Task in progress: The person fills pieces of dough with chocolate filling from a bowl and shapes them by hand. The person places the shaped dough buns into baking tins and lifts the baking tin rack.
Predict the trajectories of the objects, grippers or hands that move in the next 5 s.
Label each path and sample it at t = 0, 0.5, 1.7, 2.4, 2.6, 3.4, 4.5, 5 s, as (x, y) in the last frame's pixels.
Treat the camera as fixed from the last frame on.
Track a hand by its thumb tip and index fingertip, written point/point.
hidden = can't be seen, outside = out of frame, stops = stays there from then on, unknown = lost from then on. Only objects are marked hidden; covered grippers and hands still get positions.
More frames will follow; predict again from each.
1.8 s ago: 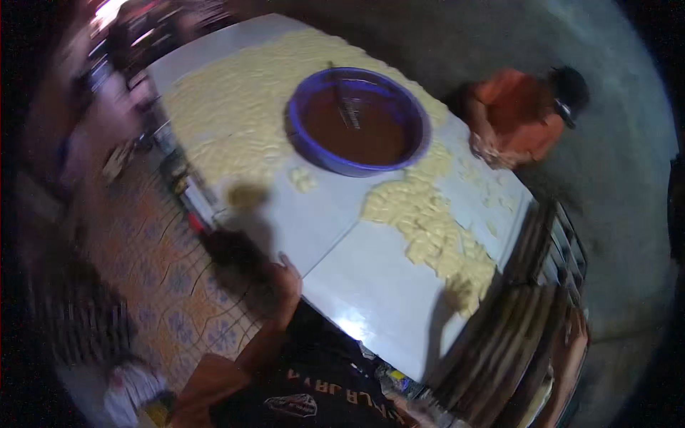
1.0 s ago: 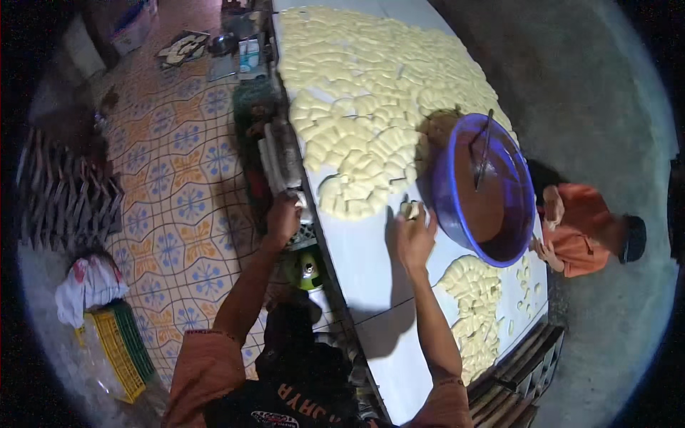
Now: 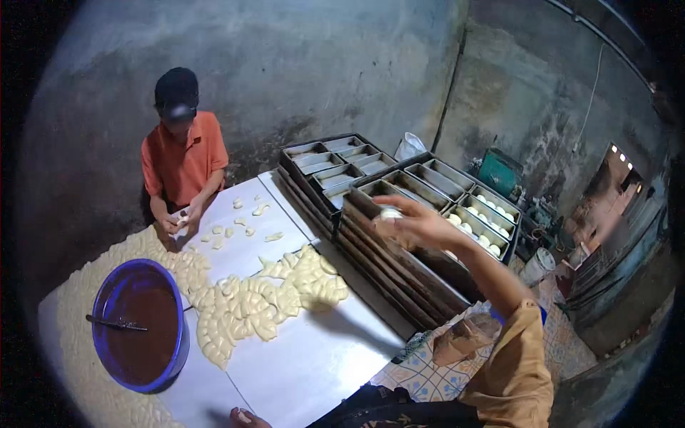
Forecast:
cluster of shaped dough buns: (387, 217) (379, 195) hidden hidden hidden hidden hidden hidden
small pale dough piece: hidden hidden (260, 408) (255, 402) (217, 357) (240, 378) (302, 396) (307, 397)
left hand: (250, 414)/(243, 415) (254, 403)/(249, 404) outside/(229, 422) (206, 417)/(216, 406) (155, 374)/(182, 358) (207, 383)/(209, 374) (288, 398)/(287, 394) (295, 395)/(291, 393)
right hand: (388, 219)/(375, 205) (394, 181)/(388, 179) outside/(225, 420) (217, 426)/(207, 404) (221, 395)/(214, 369) (227, 380)/(224, 377) (289, 392)/(285, 389) (295, 393)/(289, 387)

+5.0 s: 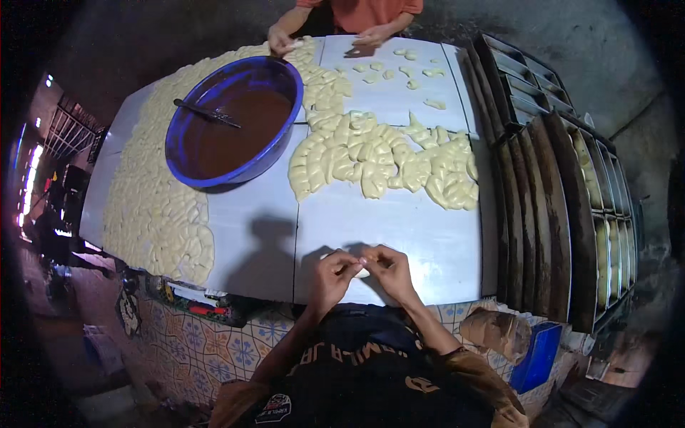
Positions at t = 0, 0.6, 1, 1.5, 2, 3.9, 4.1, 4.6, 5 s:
small pale dough piece: (361, 267) (367, 244) stops
small pale dough piece: hidden hidden (385, 217) (364, 247) (286, 128) (368, 237) stops
small pale dough piece: hidden hidden hidden hidden hidden hidden (369, 181) (363, 247) (367, 252)
left hand: (362, 260)/(357, 255) (366, 237)/(370, 215) (354, 215)/(357, 207) (363, 246)/(364, 239) (258, 111)/(280, 125) (338, 238)/(347, 241) (336, 234)/(345, 236) (325, 236)/(340, 233) (359, 242)/(368, 222)
right hand: (363, 258)/(360, 247) (390, 202)/(393, 184) (387, 205)/(395, 200) (376, 230)/(369, 220) (364, 217)/(360, 175) (368, 233)/(363, 221) (366, 204)/(369, 191) (371, 254)/(376, 244) (372, 258)/(370, 237)

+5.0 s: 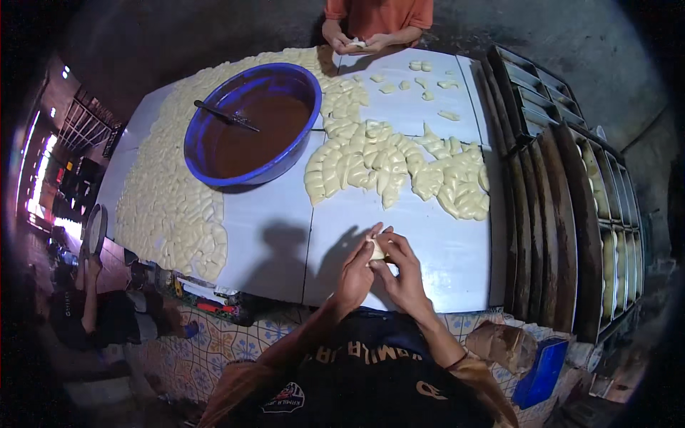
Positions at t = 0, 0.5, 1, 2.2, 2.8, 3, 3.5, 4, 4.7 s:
small pale dough piece: (376, 251) (370, 248) hidden (383, 257) (396, 245) (393, 240) stops
small pale dough piece: hidden hidden hidden hidden hidden hidden (384, 236) (379, 247) (370, 227)
left hand: (368, 241)/(377, 223) (354, 248)/(362, 241) (276, 102)/(276, 109) (384, 252)/(386, 250) (354, 241)/(356, 230) (344, 233)/(342, 225) (352, 237)/(362, 233) (367, 244)/(369, 211) (319, 220)/(370, 214)
right hand: (380, 257)/(379, 237) (366, 244)/(351, 224) (374, 205)/(366, 179) (389, 252)/(385, 243) (394, 255)/(408, 222) (394, 220)/(403, 201) (384, 240)/(387, 234) (382, 253)/(378, 236) (356, 242)/(358, 203)

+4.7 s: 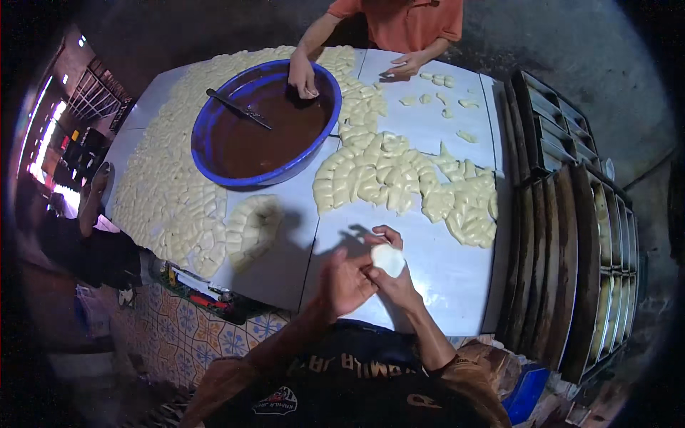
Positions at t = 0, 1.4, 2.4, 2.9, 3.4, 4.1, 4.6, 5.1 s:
small pale dough piece: (387, 260) (402, 275) (400, 254) (408, 258) stops
small pale dough piece: hidden hidden hidden (413, 197) (376, 276) (382, 265) (375, 243) (368, 223)
left hand: (335, 245)/(386, 242) (394, 272)/(395, 272) (368, 251)/(368, 243) (370, 248)/(370, 240) (375, 251)/(390, 245) (360, 262)/(369, 255) (298, 110)/(300, 129) (366, 198)/(369, 189)
right hand: (370, 272)/(375, 229) (398, 273)/(397, 265) (393, 274)/(402, 244) (407, 198)/(410, 193) (396, 277)/(398, 257) (368, 261)/(363, 249) (388, 237)/(391, 202) (384, 216)/(375, 213)

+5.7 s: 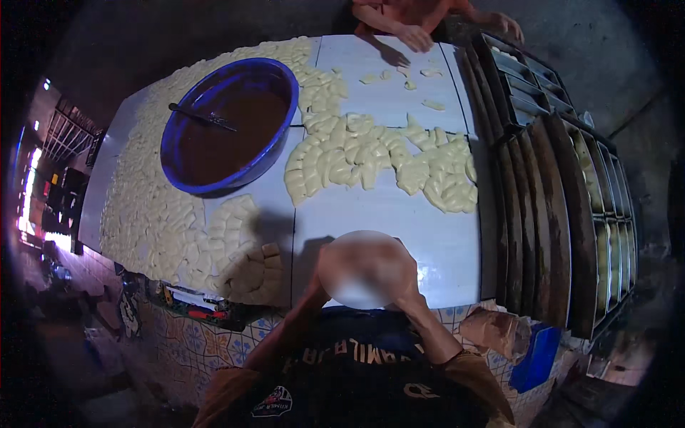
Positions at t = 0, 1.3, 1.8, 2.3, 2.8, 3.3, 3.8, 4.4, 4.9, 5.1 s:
small pale dough piece: hidden hidden (371, 158) (368, 234) (364, 254) (354, 247) (270, 179) (343, 231) (377, 259) (381, 264)
left hand: (368, 253)/(371, 249) (332, 229)/(338, 225) (333, 226)/(337, 221) (357, 232)/(367, 221) (351, 253)/(345, 227) (320, 236)/(349, 232) (269, 139)/(280, 169) (341, 235)/(341, 216) (371, 255)/(369, 255) (384, 275)/(383, 258)
right hand: (375, 256)/(372, 244) (397, 260)/(398, 241) (366, 170)/(369, 159) (374, 256)/(374, 225) (365, 252)/(364, 239) (338, 258)/(343, 215) (367, 241)/(368, 210) (356, 237)/(349, 223) (375, 261)/(371, 251) (383, 274)/(376, 255)

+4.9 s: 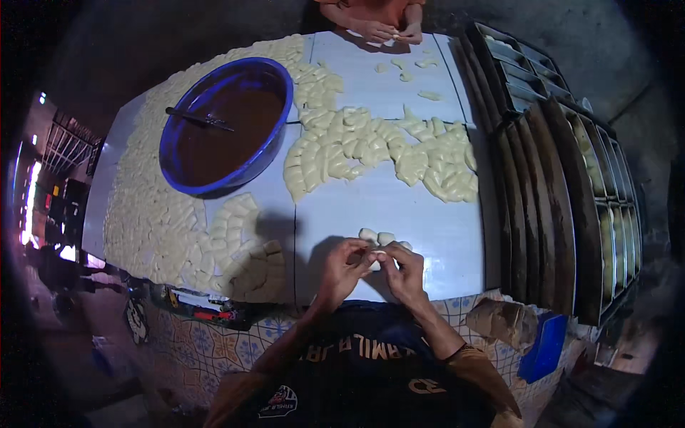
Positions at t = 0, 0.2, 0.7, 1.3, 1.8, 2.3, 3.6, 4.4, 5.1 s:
small pale dough piece: (378, 254) (380, 260) (403, 232) (400, 237) stops
small pale dough piece: hidden hidden hidden (408, 161) (396, 184) (366, 229) (289, 151) (391, 251) (421, 236)
left hand: (371, 250)/(370, 249) (385, 269)/(384, 252) (349, 236)/(347, 224) (338, 233)/(339, 228) (341, 228)/(341, 224) (355, 224)/(353, 203) (258, 128)/(293, 140) (388, 252)/(385, 245) (350, 213)/(353, 210)
right hand: (376, 255)/(372, 245) (385, 268)/(377, 250) (412, 236)/(402, 221) (401, 243)/(405, 211) (388, 192)/(394, 187) (366, 232)/(365, 213) (358, 197)/(356, 182) (393, 253)/(397, 230) (436, 218)/(438, 203)

